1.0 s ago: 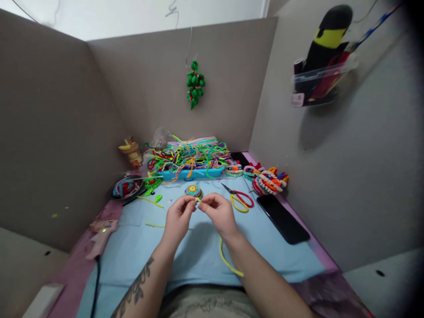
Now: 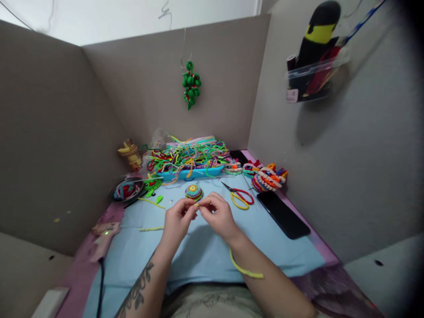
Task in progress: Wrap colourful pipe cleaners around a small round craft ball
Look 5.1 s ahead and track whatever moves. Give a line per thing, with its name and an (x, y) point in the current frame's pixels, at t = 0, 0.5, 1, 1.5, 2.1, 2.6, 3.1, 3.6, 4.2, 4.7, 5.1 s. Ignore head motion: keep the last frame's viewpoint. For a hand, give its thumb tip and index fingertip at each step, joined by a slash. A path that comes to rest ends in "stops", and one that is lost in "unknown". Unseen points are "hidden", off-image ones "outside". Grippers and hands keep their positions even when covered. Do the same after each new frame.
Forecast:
long yellow pipe cleaner: (197, 206) (195, 212) (195, 204) (198, 205) (195, 210) (195, 209) (194, 209) (194, 211) (191, 212) stops
left hand: (197, 206)/(197, 207) (193, 209)/(191, 217) (189, 208)/(189, 206) (195, 205)/(198, 206) (193, 206)/(192, 217) (192, 209)/(193, 212) (193, 205)/(192, 214) (192, 211)/(193, 213) (190, 209)/(190, 213) stops
right hand: (201, 207)/(198, 208) (200, 214)/(192, 216) (204, 201)/(203, 205) (199, 203)/(201, 207) (200, 212)/(195, 215) (195, 211)/(198, 214) (198, 210)/(193, 213) (195, 212)/(197, 214) (191, 208)/(193, 214) (190, 213)/(193, 219) (192, 210)/(192, 213)

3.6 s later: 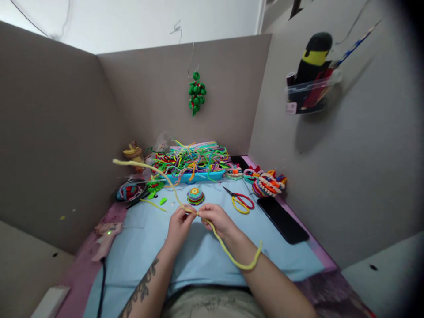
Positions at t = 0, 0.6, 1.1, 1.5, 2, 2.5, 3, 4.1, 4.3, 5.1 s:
long yellow pipe cleaner: (197, 213) (194, 213) (193, 213) (191, 211) (193, 217) (188, 210) (195, 207) (171, 212) stops
pink hot glue gun: (107, 237) (107, 237) (107, 237) (107, 237) (107, 237) (107, 237) (107, 237) (107, 237) (106, 237) (173, 160)
left hand: (195, 213)/(196, 215) (193, 210)/(193, 215) (194, 211)/(193, 216) (194, 209)/(191, 215) (193, 213)/(191, 217) (187, 207)/(184, 210) (191, 208)/(193, 208) (174, 207)/(175, 207) (177, 206)/(178, 208) (174, 202)/(176, 199)
right hand: (198, 214)/(200, 216) (195, 209)/(196, 216) (193, 215)/(196, 220) (195, 211)/(195, 215) (192, 219)/(197, 222) (198, 211)/(195, 213) (197, 209)/(199, 216) (114, 257)/(111, 264) (84, 269)/(89, 260) (152, 181)/(165, 175)

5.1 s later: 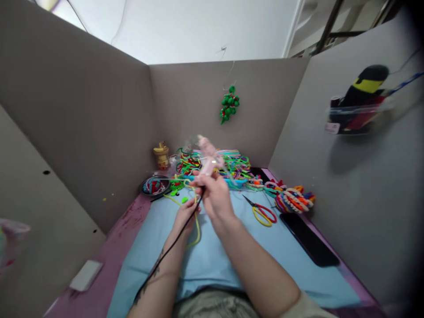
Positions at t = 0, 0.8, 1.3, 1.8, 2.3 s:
long yellow pipe cleaner: (197, 208) (224, 205) (216, 202) (213, 199) (214, 198)
pink hot glue gun: (210, 160) (240, 200) (236, 199) (231, 208) (231, 208)
left hand: (201, 200)/(202, 198) (226, 211)/(219, 210) (217, 206)/(215, 209) (213, 204)/(211, 206) (214, 204)/(212, 206)
right hand: (198, 176)/(206, 172) (226, 208)/(224, 204) (227, 209)/(225, 205) (226, 217)/(222, 208) (226, 217)/(224, 212)

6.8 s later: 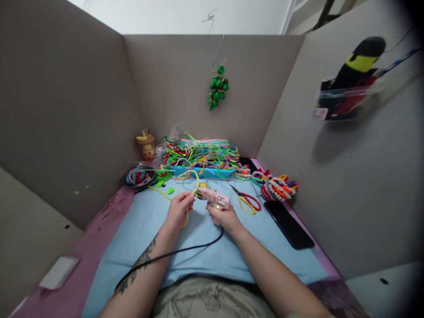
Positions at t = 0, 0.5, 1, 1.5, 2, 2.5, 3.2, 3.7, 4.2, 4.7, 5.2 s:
long yellow pipe cleaner: (196, 189) (196, 189) (195, 190) (196, 190) (196, 190) (196, 190) (196, 189) (197, 190) (210, 199) (220, 200) (231, 194)
pink hot glue gun: (215, 200) (215, 202) (215, 201) (214, 201) (215, 200) (215, 201) (215, 201) (217, 199) (228, 190) (239, 188) (262, 185)
left hand: (196, 195)/(194, 196) (195, 195)/(195, 197) (196, 195)/(195, 197) (196, 196)/(196, 197) (197, 196)/(196, 197) (196, 196)/(196, 197) (196, 196)/(195, 197) (196, 196)/(195, 197) (208, 208)/(207, 210) (210, 209)/(210, 213) (204, 209)/(203, 214)
right hand: (208, 207)/(206, 203) (207, 208)/(204, 197) (207, 208)/(205, 203) (207, 208)/(204, 200) (207, 208)/(205, 203) (207, 209)/(204, 198) (207, 209)/(204, 197) (209, 206)/(207, 201) (217, 195)/(219, 191) (226, 190)/(231, 187) (245, 184)/(250, 183)

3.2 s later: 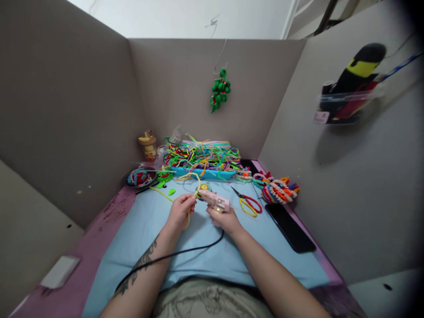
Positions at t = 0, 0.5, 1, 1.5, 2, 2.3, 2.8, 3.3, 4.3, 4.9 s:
long yellow pipe cleaner: (197, 191) (198, 191) (211, 200) (221, 202) (232, 196) (233, 194) (232, 192) (209, 200) (211, 206) (205, 192)
pink hot glue gun: (216, 202) (218, 201) (229, 192) (240, 190) (263, 187) (272, 188) (276, 187) (233, 197) (220, 200) (220, 207)
left hand: (197, 197)/(196, 198) (197, 198)/(196, 199) (209, 209)/(208, 212) (211, 211)/(211, 214) (205, 211)/(204, 215) (197, 204)/(195, 210) (194, 201)/(193, 200) (201, 198)/(199, 202) (212, 209)/(210, 211) (204, 197)/(202, 196)
right hand: (208, 210)/(205, 199) (210, 207)/(208, 203) (218, 197)/(220, 192) (227, 192)/(232, 189) (246, 186)/(251, 185) (254, 185)/(260, 184) (257, 183)/(263, 184) (223, 199)/(225, 192) (216, 204)/(214, 199) (219, 212)/(216, 209)

